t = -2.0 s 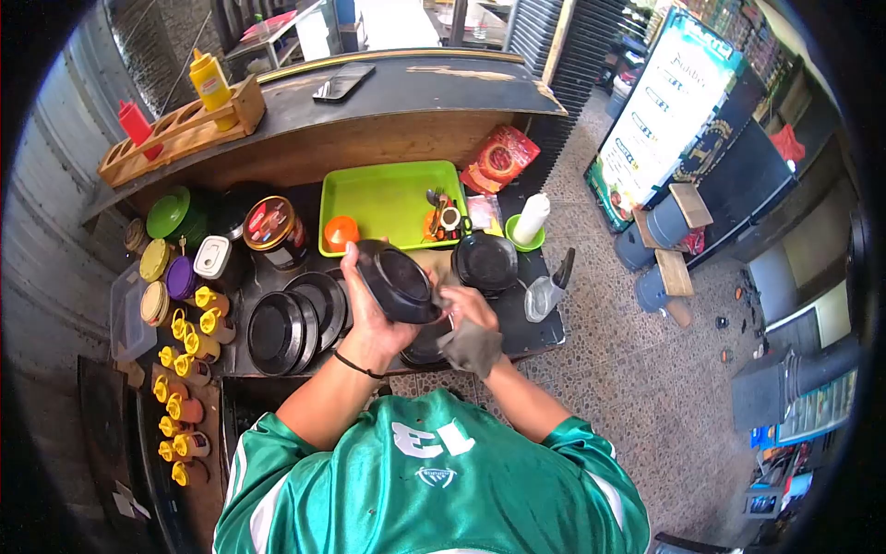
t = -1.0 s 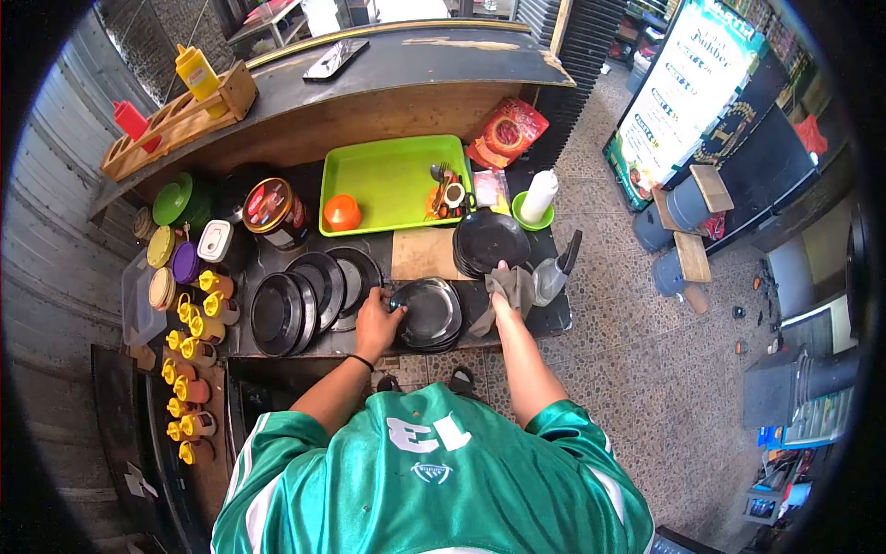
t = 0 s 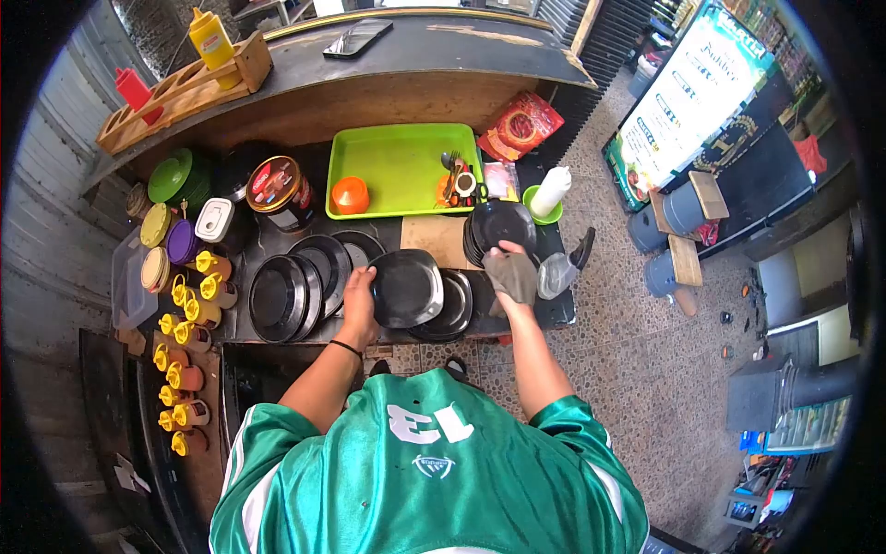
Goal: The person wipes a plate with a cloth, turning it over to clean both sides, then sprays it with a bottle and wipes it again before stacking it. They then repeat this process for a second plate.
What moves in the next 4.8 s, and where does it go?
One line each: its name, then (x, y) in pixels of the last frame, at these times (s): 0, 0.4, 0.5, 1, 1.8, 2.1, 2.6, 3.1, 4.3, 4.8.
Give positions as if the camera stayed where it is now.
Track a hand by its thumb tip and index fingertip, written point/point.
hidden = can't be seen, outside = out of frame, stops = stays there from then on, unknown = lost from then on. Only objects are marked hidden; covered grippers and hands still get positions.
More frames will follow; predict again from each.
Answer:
black square plate: (406, 288) (390, 278) (393, 263) (392, 244) (373, 250) (400, 241) (368, 240) (392, 254) (362, 245) (393, 264)
gray-brown cloth: (511, 277) (447, 288) (418, 315) (413, 304) (424, 293) (403, 282) (422, 297) (482, 281) (411, 339) (436, 263)
left hand: (370, 269)/(378, 269) (347, 250)/(398, 244) (349, 246)/(398, 240) (355, 232)/(397, 205) (331, 239)/(377, 212) (344, 230)/(390, 213) (319, 225)/(371, 212) (323, 232)/(372, 201) (309, 225)/(378, 196) (370, 231)/(420, 217)
right hand: (489, 251)/(498, 245) (400, 300)/(408, 239) (381, 333)/(374, 266) (371, 296)/(374, 243) (384, 276)/(381, 216) (367, 269)/(372, 207) (383, 275)/(383, 233) (444, 241)/(444, 215) (365, 320)/(351, 277) (401, 228)/(411, 197)

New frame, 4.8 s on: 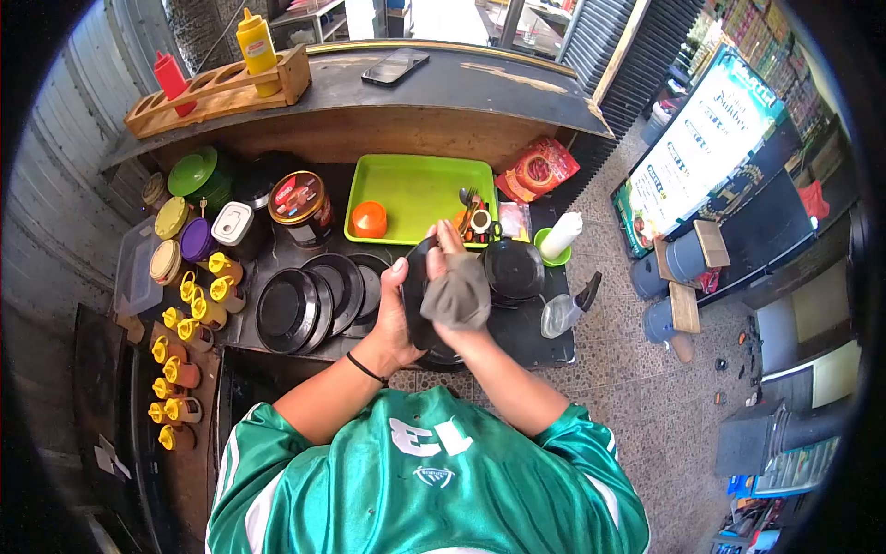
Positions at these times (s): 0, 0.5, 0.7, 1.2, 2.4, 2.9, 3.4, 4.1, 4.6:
black square plate: (422, 291) (415, 295) (451, 297) (520, 275) (515, 261) stops
black square plate: (440, 355) (454, 339) (457, 336) (462, 330) (440, 319) (437, 308) (423, 298) (421, 301) (431, 315)
gray-brown cloth: (457, 294) (502, 358) (508, 357) (544, 321) (501, 341) (438, 345) (434, 337) (516, 340) (516, 340)
left hand: (398, 257)/(444, 249) (372, 254)/(416, 255) (423, 254)/(442, 265) (432, 316)/(416, 302) (405, 302)/(402, 298) (394, 283)/(446, 291) (382, 268)/(442, 272) (355, 273)/(415, 267) (365, 280)/(414, 271)
right hand: (429, 258)/(439, 229) (441, 344)/(449, 316) (462, 333)/(473, 324) (526, 295)/(525, 307) (473, 320)/(486, 317) (464, 338)/(433, 292) (473, 341)/(445, 301) (508, 359)/(521, 327) (567, 293)/(589, 284)

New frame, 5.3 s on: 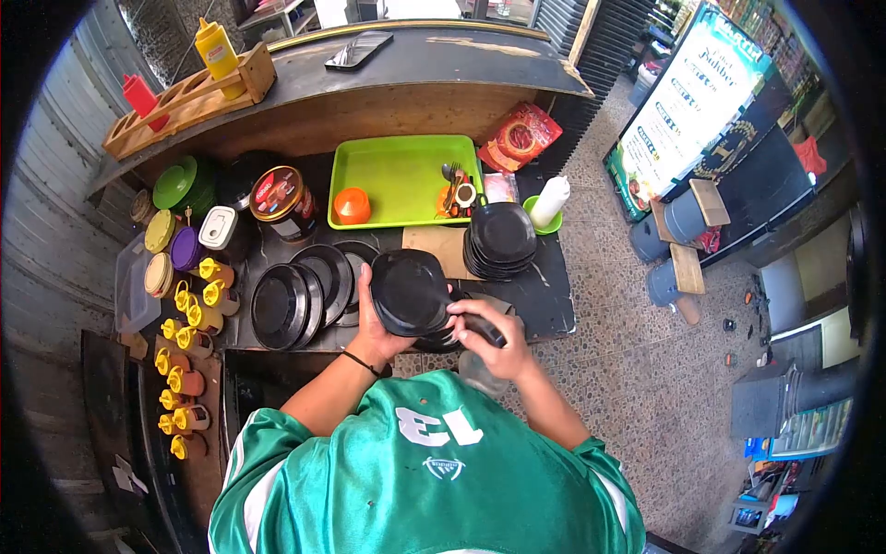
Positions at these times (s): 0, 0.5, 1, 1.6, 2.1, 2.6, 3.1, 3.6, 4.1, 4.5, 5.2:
black square plate: (410, 292) (410, 293) (405, 296) (396, 297) (400, 301) (406, 304) (411, 300) (390, 270) (414, 275) (402, 258) (387, 263)
gray-brown cloth: (487, 305) (487, 305) (487, 305) (487, 305) (476, 314) (463, 286) (382, 280) (367, 290) (407, 223) (355, 291) (390, 249)
clear spray bottle with black trigger: (480, 353) (472, 355) (555, 292) (557, 282) stops
left hand: (363, 262)/(420, 257) (355, 265)/(429, 261) (353, 269)/(413, 258) (344, 273)/(412, 264) (349, 276)/(415, 269) (355, 275)/(422, 273) (364, 275)/(428, 277) (339, 253)/(400, 234) (382, 252)/(428, 236) (354, 248)/(406, 248) (336, 246)/(393, 231)
right hand: (462, 334)/(454, 310) (449, 350)/(435, 330) (559, 259)/(571, 238) (526, 309)/(539, 300) (507, 295)/(511, 295) (558, 234)/(556, 237) (392, 316)/(394, 302) (426, 303)/(447, 263) (425, 257)/(435, 223) (418, 292)/(400, 258) (427, 289)/(411, 263)

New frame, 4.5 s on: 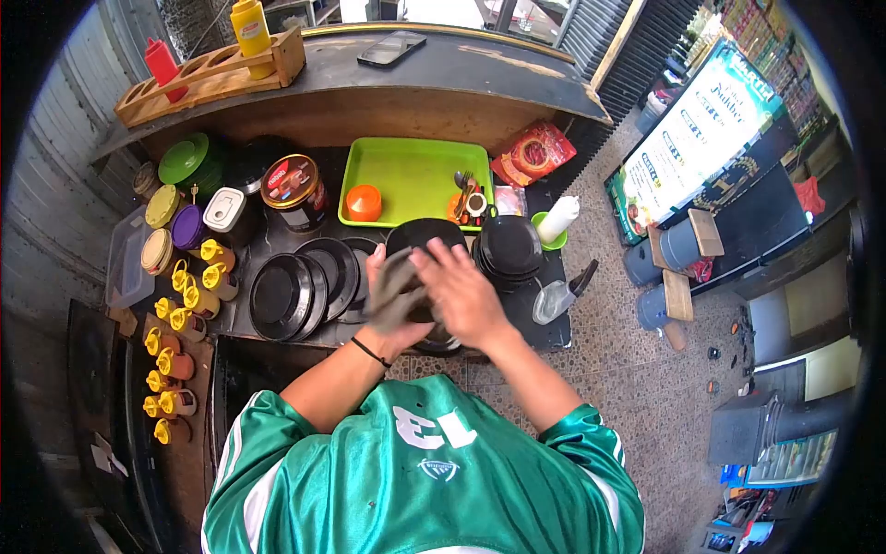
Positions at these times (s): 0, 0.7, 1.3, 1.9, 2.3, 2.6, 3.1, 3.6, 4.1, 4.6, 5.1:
black square plate: (424, 260) (409, 264) (410, 261) (412, 256) (401, 281) (407, 297) (410, 299) (427, 282) (435, 283) (513, 253) (511, 247)
gray-brown cloth: (399, 288) (430, 250) (415, 260) (487, 264) (420, 257) (412, 255) (428, 261) (481, 270) (496, 279) (491, 315) (491, 315)
left hand: (377, 245)/(428, 250) (358, 241)/(416, 232) (359, 230)/(405, 226) (364, 243)/(401, 233) (373, 241)/(418, 217) (374, 249)/(438, 231) (384, 251)/(431, 242) (377, 242)/(433, 221) (393, 243)/(425, 249) (437, 280)/(431, 276) (421, 315)/(407, 296)
right hand: (434, 294)/(422, 259) (445, 293)/(432, 265) (423, 295)/(433, 268) (523, 253)/(505, 259) (406, 326)/(387, 290) (385, 318)/(357, 289) (409, 281)/(403, 259) (496, 277)/(497, 274) (489, 303)/(502, 280) (514, 275)/(510, 280) (526, 263)/(509, 285)

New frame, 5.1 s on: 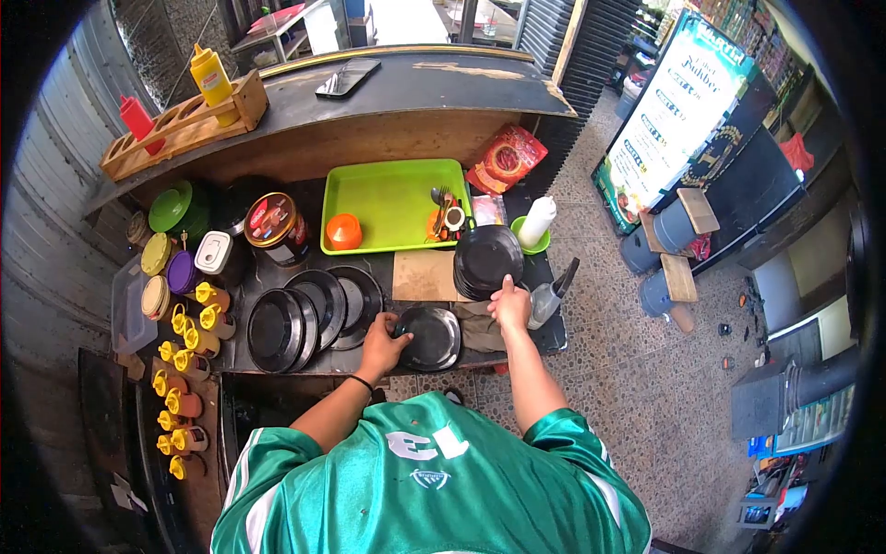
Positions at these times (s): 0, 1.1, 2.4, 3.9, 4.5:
black square plate: (428, 337) (385, 307) (397, 312) (408, 324) (392, 321)
clear spray bottle with black trigger: (550, 299) (550, 299) (453, 367) (541, 303) (543, 304)
left hand: (409, 334)/(394, 318) (351, 303)/(377, 293) (352, 290)/(404, 285) (362, 304)/(412, 300) (356, 307)/(395, 297)
right hand: (507, 271)/(493, 295) (498, 318)/(503, 314) (431, 358)/(437, 347) (548, 275)/(557, 270) (487, 350)/(502, 333)

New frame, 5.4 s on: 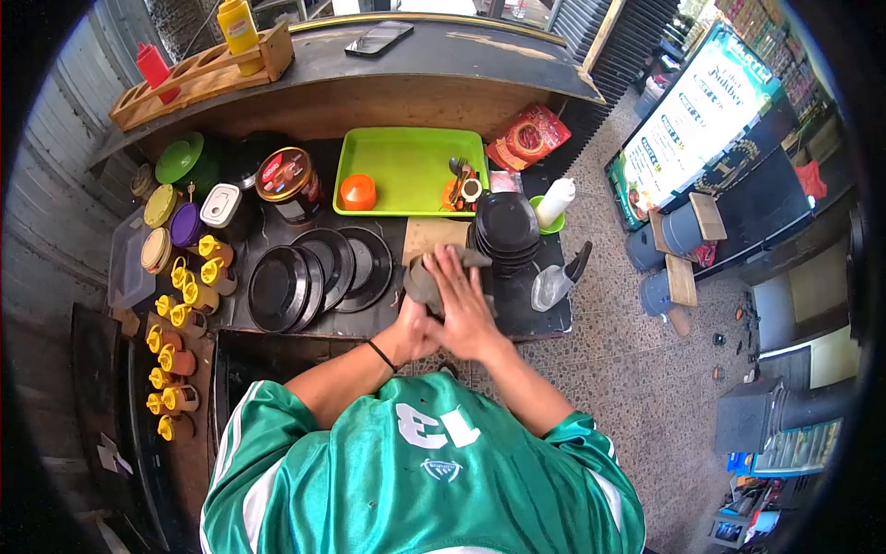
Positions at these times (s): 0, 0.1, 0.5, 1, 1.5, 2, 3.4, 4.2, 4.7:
black square plate: (440, 298) (442, 299) (434, 249) (446, 284) (439, 278) (434, 246) (416, 288) (445, 263) (517, 227)
gray-brown cloth: (440, 277) (444, 266) (419, 278) (456, 248) (462, 268) (466, 279) (402, 257) (483, 301) (528, 283)
left hand: (415, 263)/(457, 258) (429, 261)/(467, 260) (389, 223)/(432, 213) (433, 246)/(466, 244) (408, 243)/(446, 228) (385, 229)/(429, 223) (392, 260)/(399, 241) (398, 223)/(436, 237) (425, 297)/(408, 276)
right hand: (414, 318)/(426, 260) (430, 285)/(444, 234) (432, 310)/(428, 266) (454, 272)/(461, 240) (471, 290)/(462, 264) (465, 306)/(457, 279) (398, 299)/(393, 265) (467, 291)/(478, 282) (530, 249)/(527, 259)

